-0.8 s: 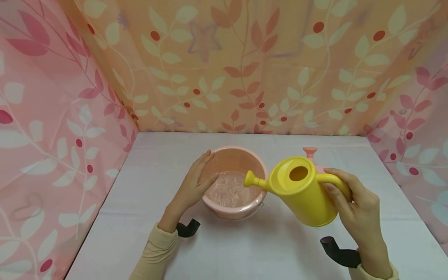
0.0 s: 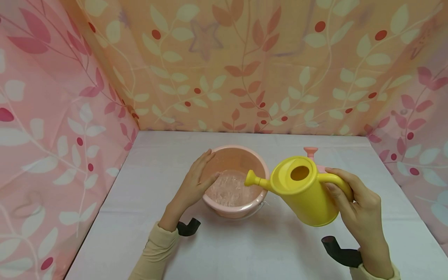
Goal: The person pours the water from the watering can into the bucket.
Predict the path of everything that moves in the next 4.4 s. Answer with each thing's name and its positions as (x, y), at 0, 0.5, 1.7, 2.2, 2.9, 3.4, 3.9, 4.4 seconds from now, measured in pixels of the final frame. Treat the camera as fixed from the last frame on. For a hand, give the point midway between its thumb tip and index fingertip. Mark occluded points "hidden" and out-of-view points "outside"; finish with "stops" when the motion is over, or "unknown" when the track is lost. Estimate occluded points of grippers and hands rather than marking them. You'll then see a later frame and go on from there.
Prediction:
yellow watering can: (307, 192) (307, 192) (308, 191) (308, 191) (307, 190) (304, 184) (302, 179) (299, 172)
right hand: (329, 179) (330, 178) (331, 176) (330, 176) (331, 175) (328, 168) (323, 161) (318, 154)

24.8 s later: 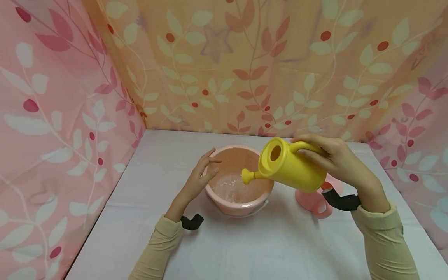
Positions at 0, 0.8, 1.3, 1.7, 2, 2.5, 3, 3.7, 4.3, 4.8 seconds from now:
right hand: (297, 151) (296, 152) (296, 152) (295, 152) (294, 153) (293, 154) (292, 153) (286, 153) (283, 152) (283, 149)

